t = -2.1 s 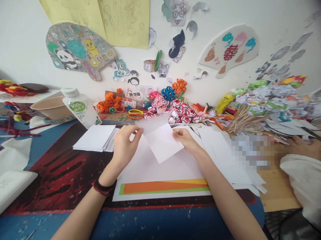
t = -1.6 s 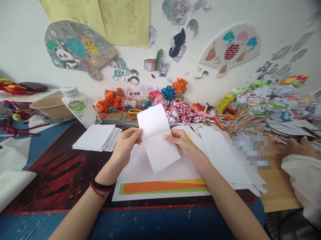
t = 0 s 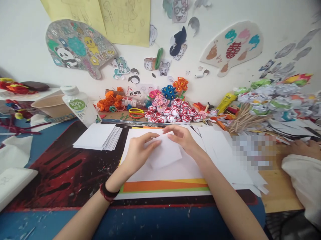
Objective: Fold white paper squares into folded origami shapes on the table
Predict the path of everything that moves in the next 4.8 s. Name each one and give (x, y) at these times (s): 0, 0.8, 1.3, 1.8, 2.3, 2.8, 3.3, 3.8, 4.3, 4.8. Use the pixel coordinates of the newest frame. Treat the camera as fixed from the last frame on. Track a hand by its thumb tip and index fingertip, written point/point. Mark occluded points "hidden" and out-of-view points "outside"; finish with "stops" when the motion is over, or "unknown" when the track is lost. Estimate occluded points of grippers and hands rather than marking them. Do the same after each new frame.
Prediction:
white paper sheet: (164, 151) (165, 166) (178, 142) (159, 160) (157, 162) (155, 144) (162, 136) (164, 139) (159, 137) (164, 140)
left hand: (160, 141)/(160, 139) (160, 147)/(159, 152) (147, 138)/(146, 144) (157, 141)/(154, 146) (156, 141)/(154, 145) (144, 129)/(143, 133) (146, 135)/(149, 120) (146, 133)/(147, 134) (147, 134)/(148, 135) (146, 134)/(139, 141)
right hand: (167, 136)/(165, 132) (160, 146)/(160, 146) (179, 128)/(180, 128) (165, 144)/(163, 144) (167, 147)/(165, 147) (168, 137)/(163, 140) (173, 131)/(171, 133) (176, 129)/(179, 135) (169, 140)/(166, 127) (169, 131)/(170, 134)

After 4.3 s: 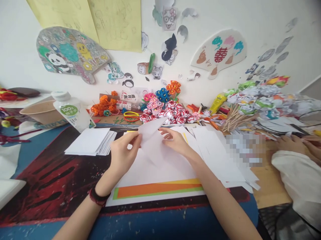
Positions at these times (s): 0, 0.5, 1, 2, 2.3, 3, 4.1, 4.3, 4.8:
white paper sheet: (153, 140) (157, 142) (161, 163) (159, 167) (158, 167) (137, 149) (150, 144) (150, 145) (151, 147)
white paper square: hidden hidden hidden hidden hidden (165, 147) (153, 145) (152, 146) (152, 147)
left hand: (140, 137)/(142, 138) (140, 137)/(133, 144) (151, 146)/(152, 148) (153, 147)/(153, 150) (153, 146)/(154, 149) (143, 137)/(139, 138) (142, 140)/(137, 146) (141, 137)/(137, 145) (142, 148)/(133, 154)
right hand: (164, 142)/(160, 129) (163, 133)/(163, 136) (157, 147)/(156, 149) (156, 148)/(155, 151) (156, 146)/(155, 149) (162, 135)/(162, 136) (163, 136)/(163, 137) (164, 135)/(164, 138) (163, 136)/(164, 140)

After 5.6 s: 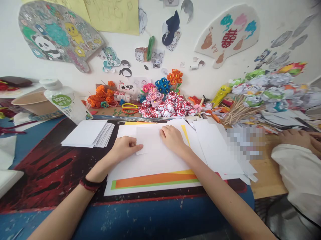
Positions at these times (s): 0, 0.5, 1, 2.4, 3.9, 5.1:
white paper sheet: (148, 140) (149, 140) (149, 140) (149, 141) (144, 133) (144, 132)
white paper square: (150, 140) (150, 140) (150, 140) (151, 141) (146, 133) (145, 132)
left hand: (143, 145)/(132, 150) (142, 146)/(132, 151) (142, 146)/(133, 152) (142, 147)/(134, 153) (139, 141)/(131, 150) (136, 134)/(128, 141)

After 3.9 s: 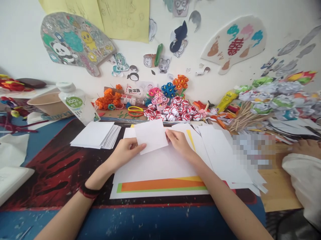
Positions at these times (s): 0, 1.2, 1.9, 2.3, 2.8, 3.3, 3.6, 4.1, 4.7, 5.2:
white paper sheet: (151, 136) (151, 135) (158, 141) (151, 137) (142, 133) (134, 126) (135, 129) (150, 132) (156, 137) (159, 142)
white paper square: (152, 137) (152, 136) (162, 149) (155, 141) (155, 143) (160, 140) (160, 141) (161, 146) stops
left hand: (146, 144)/(137, 153) (143, 137)/(136, 144) (150, 140)/(140, 147) (144, 135)/(140, 143) (135, 132)/(133, 133) (127, 129)/(124, 129) (127, 129)/(123, 128) (140, 139)/(144, 136) (149, 148)/(157, 146) (150, 149)/(160, 148)
right hand: (167, 130)/(169, 141) (169, 139)/(173, 134) (167, 136)/(165, 130) (171, 125)/(163, 123) (167, 137)/(165, 140) (172, 136)/(168, 134) (172, 139)/(174, 147) (171, 141)/(172, 150) (174, 143)/(172, 147) (167, 134)/(164, 130)

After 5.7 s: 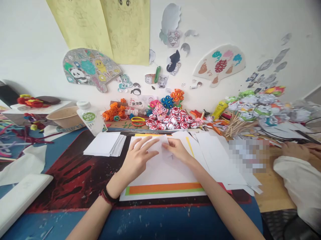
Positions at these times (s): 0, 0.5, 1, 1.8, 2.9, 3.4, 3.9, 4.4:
white paper sheet: (158, 145) (157, 139) (158, 147) (152, 151) (152, 150) (152, 150) (151, 154) (151, 154)
left hand: (146, 153)/(161, 153) (152, 137)/(155, 130) (152, 147)/(154, 134) (146, 148)/(150, 140) (151, 145)/(152, 142) (151, 143)/(151, 142) (151, 145)/(152, 147) (151, 146)/(151, 148)
right hand: (164, 144)/(159, 143) (159, 134)/(155, 132) (161, 137)/(156, 140) (154, 147)/(155, 154) (158, 142)/(158, 147) (159, 142)/(158, 146) (157, 146)/(158, 149) (158, 144)/(158, 150)

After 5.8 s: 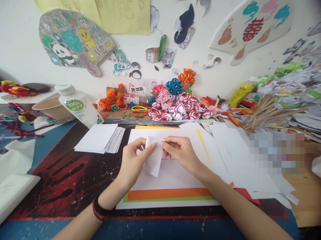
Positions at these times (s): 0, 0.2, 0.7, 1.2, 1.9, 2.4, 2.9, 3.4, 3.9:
white paper sheet: (154, 156) (156, 157) (160, 157) (161, 159) (164, 153) (166, 150) (170, 142) (165, 142) (167, 154)
left hand: (154, 144)/(153, 149) (156, 140)/(156, 146) (155, 135)/(151, 147) (154, 140)/(151, 153) (159, 146)/(158, 154) (162, 149)/(161, 155) (163, 151)/(161, 156) (155, 145)/(151, 155) (166, 143)/(165, 147)
right hand: (161, 144)/(161, 149) (163, 142)/(164, 150) (167, 141)/(167, 151) (166, 143)/(169, 152) (171, 137)/(173, 148) (174, 133)/(176, 145) (180, 128)/(180, 139) (174, 132)/(174, 134) (169, 142)/(175, 147)

